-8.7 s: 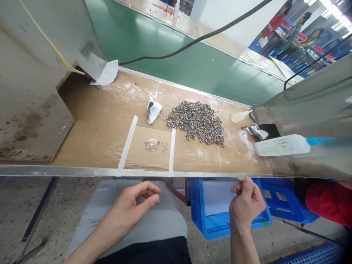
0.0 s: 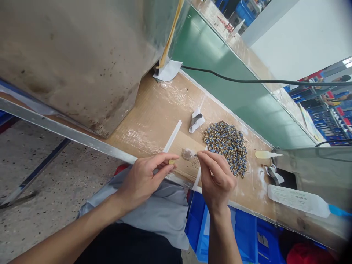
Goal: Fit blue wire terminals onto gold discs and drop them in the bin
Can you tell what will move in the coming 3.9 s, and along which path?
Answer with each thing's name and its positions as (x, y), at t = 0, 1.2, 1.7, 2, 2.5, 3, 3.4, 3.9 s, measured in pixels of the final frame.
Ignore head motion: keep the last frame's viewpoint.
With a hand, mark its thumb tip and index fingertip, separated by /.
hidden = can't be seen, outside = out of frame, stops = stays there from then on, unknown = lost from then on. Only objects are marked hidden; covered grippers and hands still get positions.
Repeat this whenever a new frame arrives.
gold disc: (172, 161) (172, 163) (183, 173) (186, 175) (186, 177) (187, 182) stops
blue and gold terminal: (195, 155) (200, 156) (193, 178) (193, 178) (191, 178) (191, 181) (190, 182) (190, 188)
left hand: (175, 165)/(180, 159) (176, 166)/(180, 159) (189, 179)/(190, 169) (190, 180)/(195, 171) (186, 182)/(196, 172) (187, 184)/(196, 177) (186, 186)/(195, 180) (182, 188)/(194, 185)
right hand: (203, 159)/(196, 155) (207, 159)/(203, 155) (200, 182)/(201, 179) (199, 183)/(199, 180) (198, 184)/(197, 180) (200, 190)/(198, 187) (198, 191)/(197, 188) (193, 198)/(194, 198)

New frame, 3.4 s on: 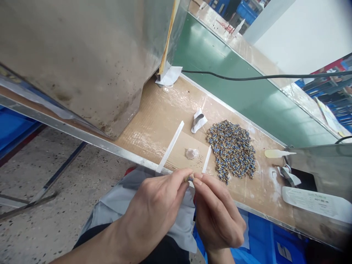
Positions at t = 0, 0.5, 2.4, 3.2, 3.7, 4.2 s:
gold disc: (187, 179) (187, 180) (223, 206) hidden hidden hidden
left hand: (187, 182)/(195, 176) (183, 184)/(194, 181) (217, 214)/(213, 204) (215, 219)/(204, 201) (198, 208)/(192, 192) (197, 207)/(195, 197)
right hand: (199, 187)/(196, 183) (194, 194)/(193, 192) (237, 228)/(238, 220) (230, 201)/(232, 202) (228, 199)/(230, 199) (281, 224)/(266, 218)

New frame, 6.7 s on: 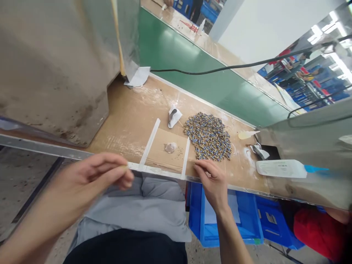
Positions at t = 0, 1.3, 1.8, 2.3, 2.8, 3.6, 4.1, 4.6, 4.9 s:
gold disc: hidden (151, 156) (152, 156) (153, 159) (166, 167) (168, 171) (167, 176) (170, 174) (171, 174)
blue and gold terminal: hidden (173, 147) (175, 147) (179, 149) (170, 169) (171, 173) (171, 175) (172, 177) (172, 178)
left hand: (127, 162)/(126, 160) (155, 159)/(159, 152) (155, 158)/(160, 153) (157, 161)/(161, 154) (170, 171)/(174, 162) (171, 176)/(179, 163) (170, 180)/(181, 168) (165, 182)/(177, 177) (170, 178)/(174, 180)
right hand: (199, 165)/(194, 164) (178, 148)/(173, 145) (181, 148)/(176, 145) (185, 150)/(182, 146) (176, 170)/(173, 166) (178, 174)/(173, 171) (179, 181)/(170, 179) (175, 188)/(164, 185) (179, 186)/(173, 185)

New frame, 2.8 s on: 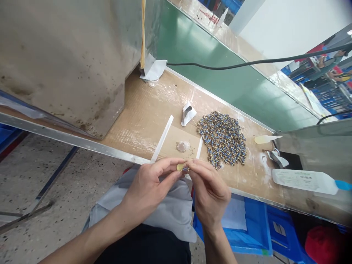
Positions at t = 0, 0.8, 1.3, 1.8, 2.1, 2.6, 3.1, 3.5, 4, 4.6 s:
gold disc: (179, 167) (183, 172) (181, 176) (184, 175) (185, 175) (196, 183) (209, 187) hidden hidden hidden
blue and gold terminal: (185, 169) (186, 174) (186, 176) (186, 178) (186, 180) (199, 192) (211, 195) hidden hidden hidden
left hand: (184, 172)/(188, 163) (186, 178)/(194, 164) (184, 182)/(197, 170) (178, 182)/(191, 179) (184, 179)/(189, 182) (190, 187)/(196, 190) (206, 192)/(205, 196) (229, 208)/(217, 200) (215, 207)/(207, 202) (206, 201)/(201, 199)
right hand: (191, 172)/(189, 168) (193, 176)/(189, 173) (194, 183)/(186, 181) (188, 190)/(179, 186) (193, 188)/(189, 187) (200, 184)/(201, 182) (216, 190)/(215, 189) (237, 202)/(233, 199) (228, 189)/(230, 190) (229, 188)/(230, 189)

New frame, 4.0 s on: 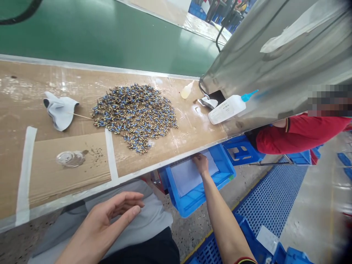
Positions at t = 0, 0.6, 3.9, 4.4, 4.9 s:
left hand: (143, 204)/(144, 199) (133, 205)/(137, 200) unknown
right hand: (192, 154)/(194, 153) (192, 153)/(194, 153) (135, 164)/(121, 166) (129, 169)/(122, 168) (130, 166)/(124, 166)

